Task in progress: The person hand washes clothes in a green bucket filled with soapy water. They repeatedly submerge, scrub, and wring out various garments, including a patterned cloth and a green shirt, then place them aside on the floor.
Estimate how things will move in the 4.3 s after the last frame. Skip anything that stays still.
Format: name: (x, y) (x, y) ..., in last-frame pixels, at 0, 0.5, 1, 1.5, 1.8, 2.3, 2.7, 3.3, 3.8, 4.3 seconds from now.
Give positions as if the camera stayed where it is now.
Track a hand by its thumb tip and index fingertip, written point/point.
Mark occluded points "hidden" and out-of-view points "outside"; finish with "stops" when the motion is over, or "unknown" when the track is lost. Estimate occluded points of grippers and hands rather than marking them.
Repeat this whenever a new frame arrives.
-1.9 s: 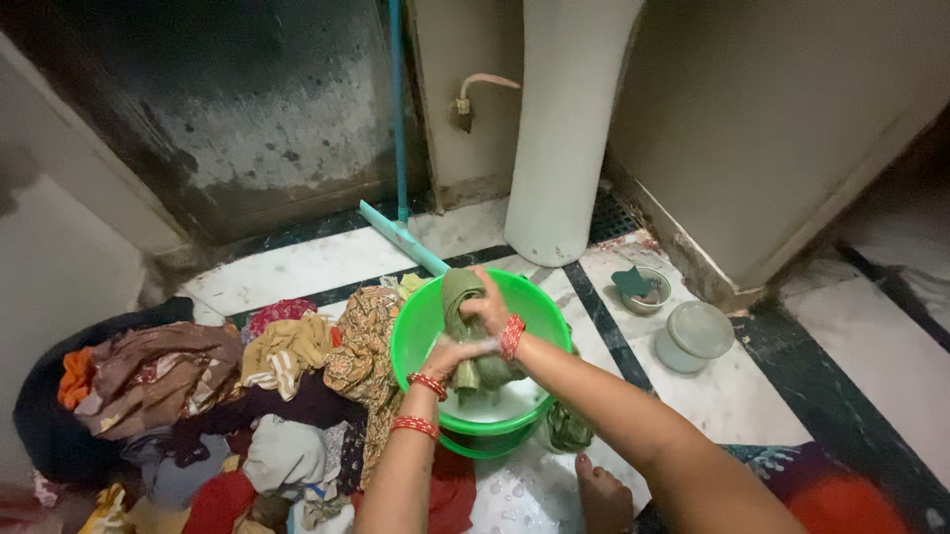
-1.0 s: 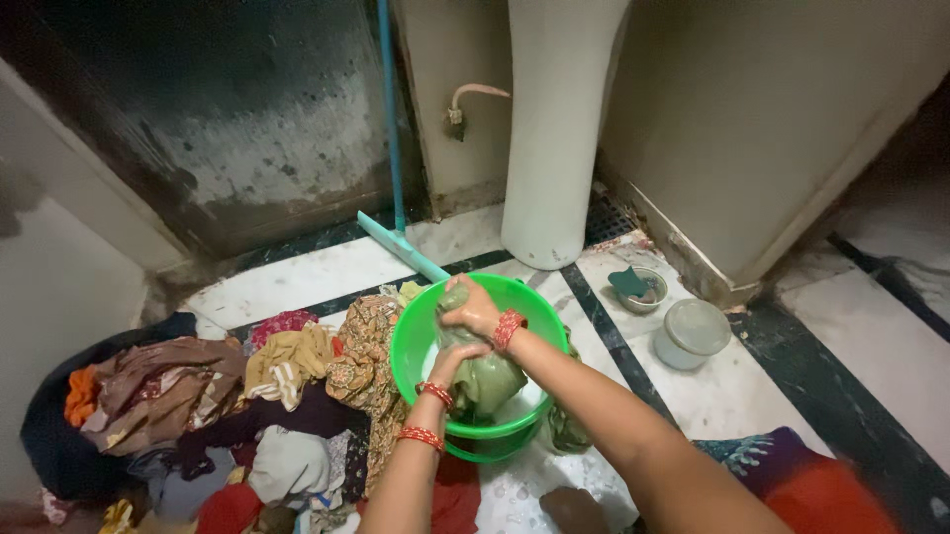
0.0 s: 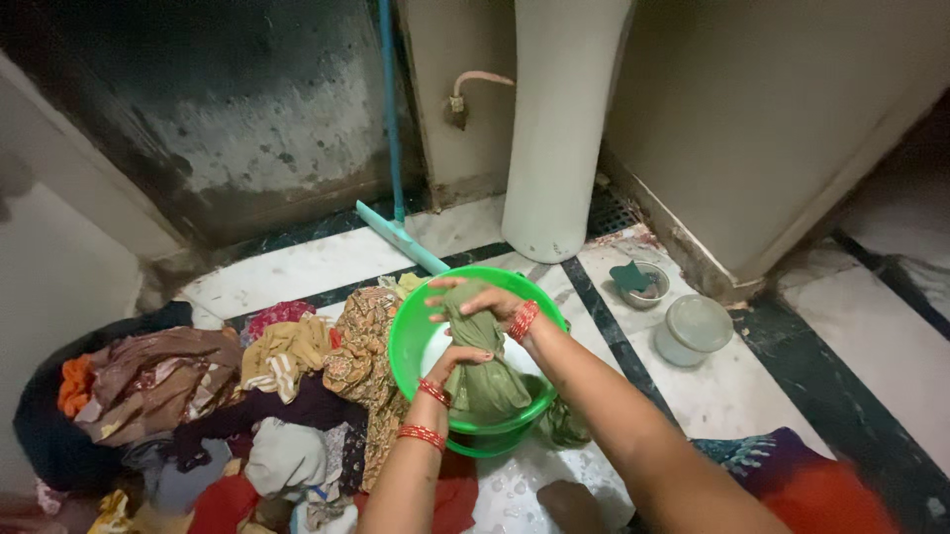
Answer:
olive green shirt: (479, 353) (481, 364) (473, 362) (473, 355) (428, 305) (432, 299) (432, 300) (433, 295) (429, 287) (445, 287)
left hand: (483, 355)/(492, 346) (487, 347)/(487, 337) (481, 341)/(478, 344) (476, 331)/(466, 332) (447, 307)/(437, 292) (454, 310)/(442, 284) (453, 312)/(445, 281) (459, 307)/(443, 277) (452, 297)/(436, 278) (426, 314)/(454, 302)
right hand: (461, 313)/(434, 289) (446, 323)/(445, 312) (441, 323)/(442, 314) (436, 321)/(436, 300) (439, 355)/(436, 287) (431, 340)/(420, 302) (437, 342)/(429, 301) (428, 344)/(421, 314) (442, 331)/(446, 308) (435, 330)/(442, 298)

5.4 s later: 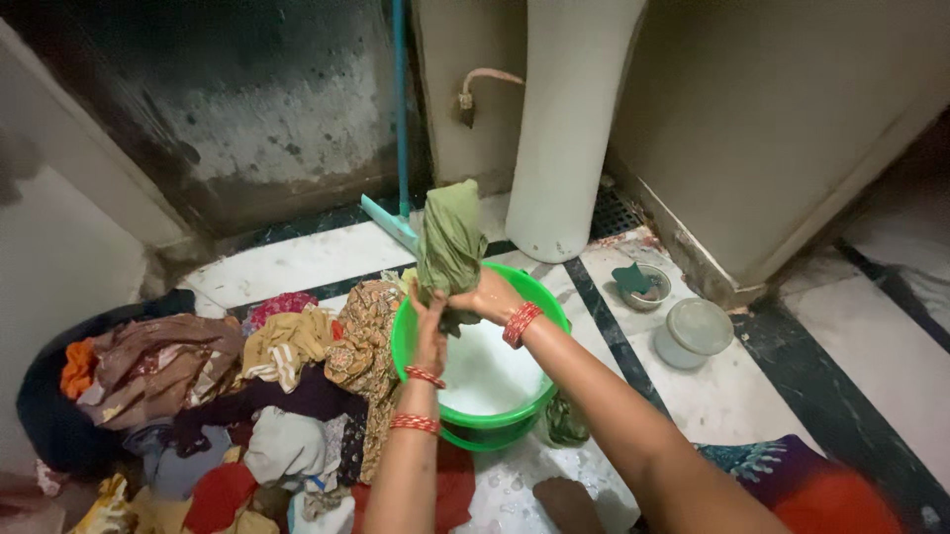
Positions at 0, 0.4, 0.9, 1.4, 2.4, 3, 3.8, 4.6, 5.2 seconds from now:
olive green shirt: (450, 254) (401, 269) (420, 281) (423, 275) (401, 269) (416, 270) (373, 272) (421, 272) (412, 271)
left hand: (443, 296)/(419, 276) (431, 300)/(423, 280) (444, 305)/(430, 279) (441, 310)/(436, 281) (433, 298)/(414, 276) (430, 307)/(435, 295) (424, 291)/(411, 273) (444, 317)/(436, 285) (405, 309)/(405, 299)
right hand: (443, 306)/(446, 276) (434, 343)/(435, 266) (428, 338)/(424, 318) (433, 337)/(432, 325) (427, 324)/(436, 326) (432, 342)/(429, 315) (426, 321)/(439, 253) (437, 343)/(435, 325) (474, 296)/(466, 277)

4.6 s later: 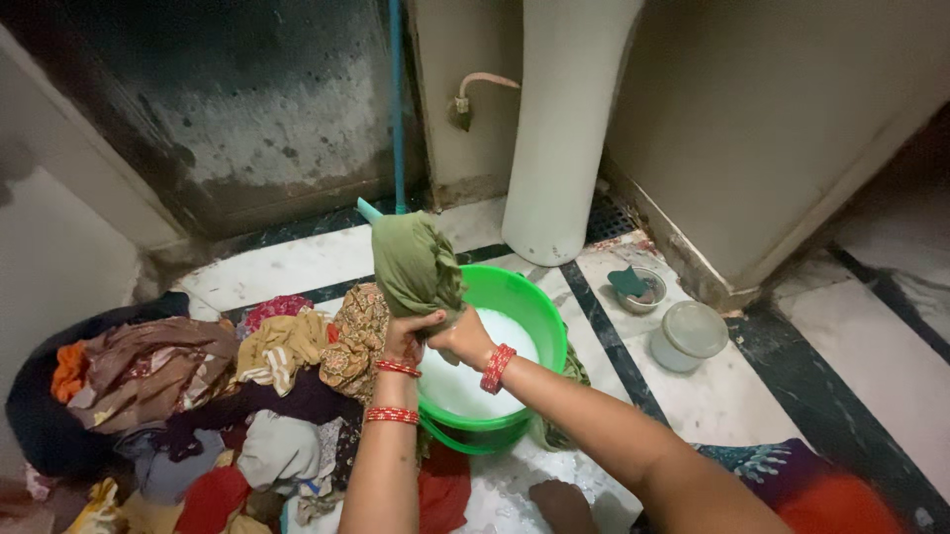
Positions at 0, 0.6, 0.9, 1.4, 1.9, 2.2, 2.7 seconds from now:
olive green shirt: (416, 270) (407, 268) (409, 286) (447, 237) (555, 166) (539, 197) (318, 271)
left hand: (438, 315)/(431, 283) (400, 306)/(400, 296) (383, 309)/(385, 293) (437, 313)/(431, 277) (368, 287)/(365, 270) (334, 283)/(331, 272) (210, 347)/(204, 340)
right hand: (431, 341)/(430, 322) (468, 294)/(461, 276) (487, 253)/(477, 244) (461, 253)/(471, 213) (557, 187)/(591, 137) (537, 218)/(563, 165) (371, 283)/(327, 273)

